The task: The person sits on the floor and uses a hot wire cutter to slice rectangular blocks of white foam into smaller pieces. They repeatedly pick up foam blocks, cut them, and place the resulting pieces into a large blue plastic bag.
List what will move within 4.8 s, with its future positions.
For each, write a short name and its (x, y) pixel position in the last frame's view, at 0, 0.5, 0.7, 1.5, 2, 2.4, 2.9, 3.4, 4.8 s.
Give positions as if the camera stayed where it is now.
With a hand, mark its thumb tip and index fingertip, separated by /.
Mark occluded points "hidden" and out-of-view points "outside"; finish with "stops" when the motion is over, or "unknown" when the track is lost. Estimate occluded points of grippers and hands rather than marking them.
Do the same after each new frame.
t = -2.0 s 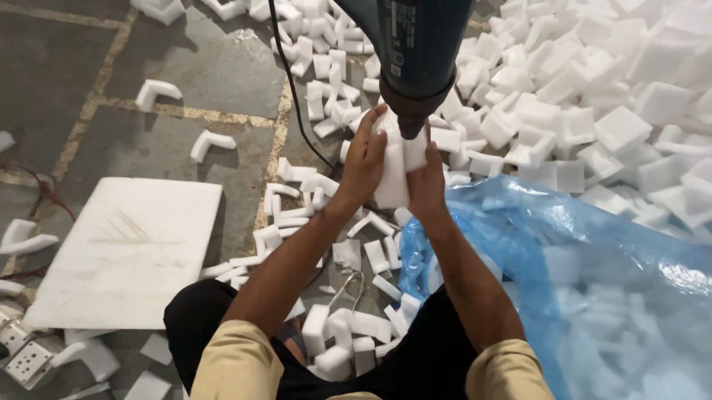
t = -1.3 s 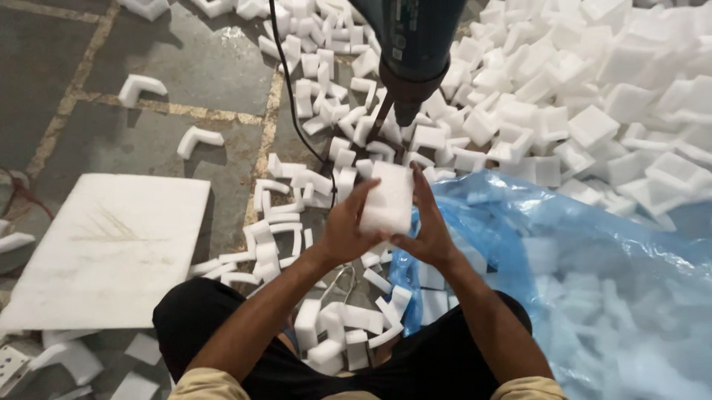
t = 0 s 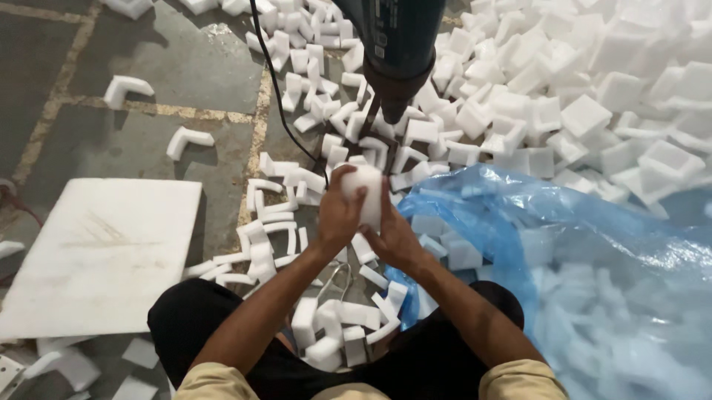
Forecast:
white foam corner block: (364, 193) (553, 176) hidden hidden hidden hidden hidden hidden hidden
L-shaped white foam piece: hidden (287, 252) (297, 241) (346, 242) (355, 219) (346, 204) (363, 159) (353, 212) (376, 219)
flat white foam square: hidden (455, 253) (455, 253) (469, 275) (384, 216) (372, 198) (391, 144) (371, 205) (387, 217)
left hand: (361, 187)/(351, 168) (291, 219)/(286, 216) (296, 235)/(292, 226) (345, 243)/(350, 226) (342, 216)/(347, 185) (346, 203)/(343, 171) (354, 120)/(357, 98) (348, 206)/(348, 169) (350, 221)/(347, 209)
right hand: (360, 225)/(385, 174) (562, 173)/(550, 173) (534, 242)/(530, 235) (475, 282)/(482, 276) (401, 187)/(399, 170) (386, 210)/(382, 174) (405, 140)/(384, 130) (356, 245)/(383, 176) (411, 234)/(413, 214)

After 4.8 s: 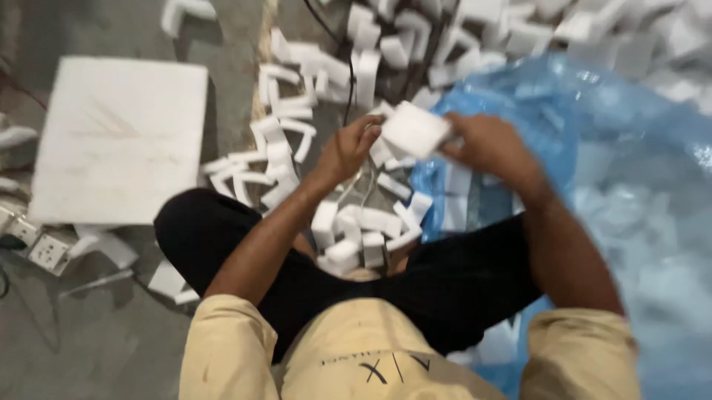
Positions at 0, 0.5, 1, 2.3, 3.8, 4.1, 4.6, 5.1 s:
L-shaped white foam piece: (379, 221) (379, 221) (394, 184) (389, 103) (404, 63) outside (402, 87) hidden
flat white foam square: hidden (453, 200) (460, 208) (421, 81) (439, 57) (440, 2) (423, 82) hidden
left hand: (379, 133)/(375, 118) (383, 255)/(388, 245) (403, 216)/(411, 194) (374, 84)/(378, 45) (405, 32)/outside outside (407, 70)/(394, 36) (361, 197)/(368, 187)
right hand: (448, 150)/(453, 125) (487, 160)/(493, 151) (458, 205)/(472, 195) (440, 102)/(425, 70) (455, 73)/(427, 54) outside (401, 109)/(429, 61) (669, 88)/(652, 85)

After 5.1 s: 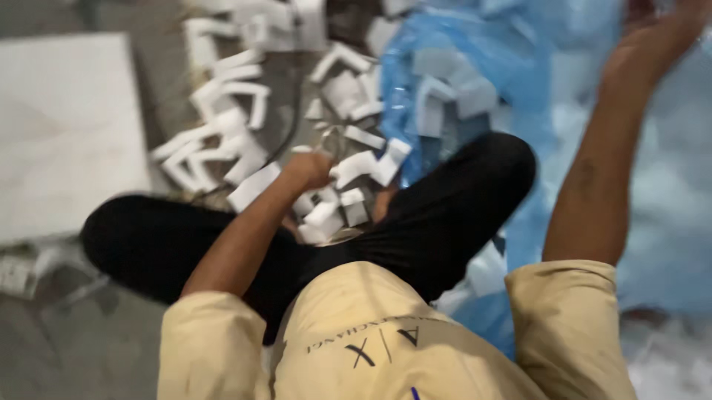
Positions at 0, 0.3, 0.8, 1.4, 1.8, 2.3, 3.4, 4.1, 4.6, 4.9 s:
L-shaped white foam piece: (317, 191) (331, 168) (368, 150) (158, 133) (182, 107) outside outside outside hidden hidden
flat white foam square: hidden hidden (492, 191) (336, 69) (346, 47) outside outside outside hidden hidden
L-shaped white foam piece: hidden hidden hidden hidden hidden (291, 154) (291, 154) (291, 154) (318, 111) (322, 118)
left hand: (329, 178)/(335, 166) (322, 214)/(331, 186) (350, 155)/(347, 140) (284, 87)/(269, 39) (291, 62)/(278, 9) outside outside outside (315, 94)/(311, 79) (317, 135)/(312, 102)
right hand: outside (484, 165)/(493, 149) (487, 195)/(505, 179) (342, 28)/(341, 2) (371, 72)/(348, 36) outside (362, 10)/outside (321, 27)/outside outside (493, 146)/(500, 136)

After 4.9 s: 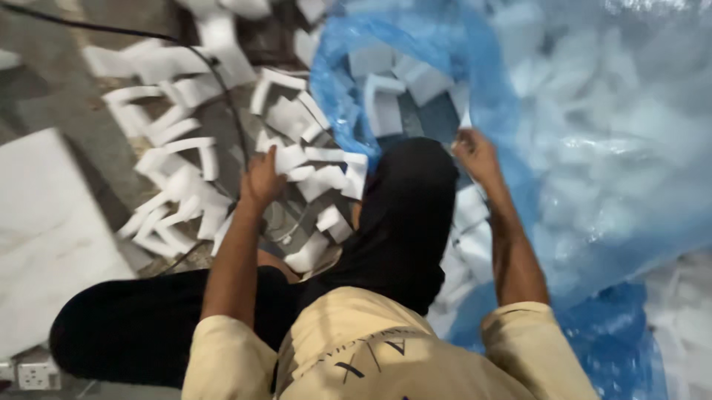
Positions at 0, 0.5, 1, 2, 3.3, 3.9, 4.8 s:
L-shaped white foam piece: (284, 158) (272, 155) (220, 151) (178, 109) (191, 108) (177, 86) hidden
flat white foam square: (469, 207) (456, 203) (356, 144) (220, 53) (221, 91) (203, 73) hidden
L-shaped white foam piece: hidden hidden hidden (246, 261) (246, 261) (246, 261) (280, 179)
left hand: (284, 175)/(271, 144) (276, 147)/(262, 138) (241, 156)/(196, 96) (179, 59)/(156, 8) (182, 56)/(147, 20) (191, 52)/(156, 21) (292, 208)/(301, 187)
right hand: (457, 144)/(462, 131) (455, 201)/(472, 186) (411, 81)/(388, 58) (272, 34)/(234, 0) (287, 62)/(252, 52) (251, 81)/(253, 5) (448, 146)/(449, 138)

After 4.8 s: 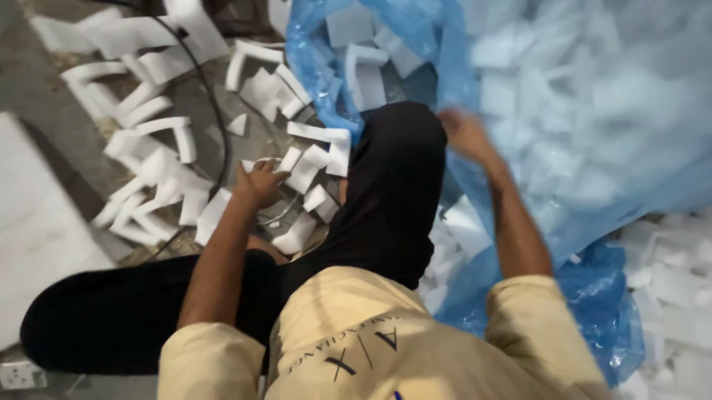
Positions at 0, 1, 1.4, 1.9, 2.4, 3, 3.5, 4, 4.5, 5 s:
L-shaped white foam piece: (267, 167) (260, 147) (259, 140) (243, 129) (134, 160) (85, 44) (169, 134) (148, 88) outside (207, 86)
flat white foam square: hidden hidden hidden (436, 123) (218, 99) outside (215, 95) (215, 51) outside (235, 67)
large blue plastic bag: (545, 122) (545, 122) (563, 112) (485, 108) stops
left hand: (281, 196)/(289, 174) (271, 180)/(268, 154) (272, 159)/(266, 142) (246, 134)/(215, 82) (156, 145)/(118, 94) outside (168, 113)/(122, 51) (134, 50)/outside outside (187, 87)/(169, 59)
right hand: (440, 124)/(440, 115) (418, 221)/(417, 197) (450, 157)/(448, 128) (462, 83)/(442, 44) (232, 102)/(210, 51) outside (232, 163)/(198, 26) (245, 62)/(213, 12) outside (281, 103)/(256, 44)

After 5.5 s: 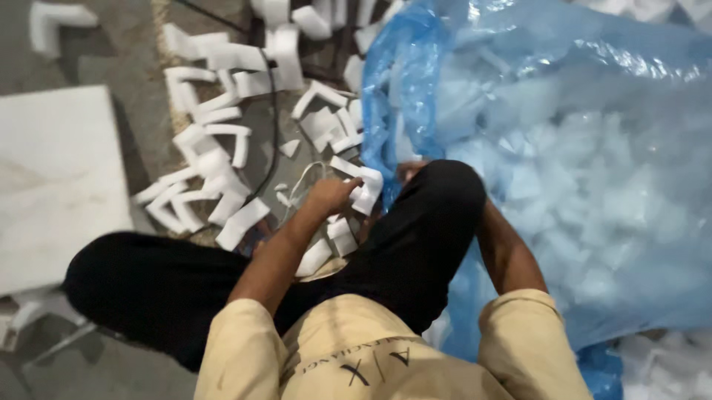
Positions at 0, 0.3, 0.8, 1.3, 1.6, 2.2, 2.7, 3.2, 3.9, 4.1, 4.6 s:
L-shaped white foam piece: (347, 200) (349, 182) (338, 151) (319, 131) (281, 132) (278, 75) (291, 119) (286, 113) (256, 16) (282, 64) (334, 120)
flat white foam square: hidden hidden hidden (369, 122) (332, 109) (347, 30) (324, 108) (329, 102) (310, 8) (315, 53) (351, 116)
large blue plastic bag: (556, 172) (581, 168) (542, 162) stops
left hand: (352, 197)/(360, 177) (356, 198)/(352, 172) (342, 157)/(321, 119) (306, 107)/(307, 90) (289, 139)/(264, 84) (271, 27)/outside (290, 136)/(280, 62) (294, 89)/(274, 52) outside (282, 35)/(257, 3) (305, 110)/(315, 110)
right hand: (478, 89)/(478, 77) (558, 112)/(563, 105) (438, 188)/(447, 174) (384, 83)/(374, 58) (344, 100)/(337, 58) (373, 33)/(325, 18) (324, 166)/(330, 56) (338, 132)/(335, 62) (323, 44)/outside (316, 113)/(314, 36) (379, 130)/(356, 94)

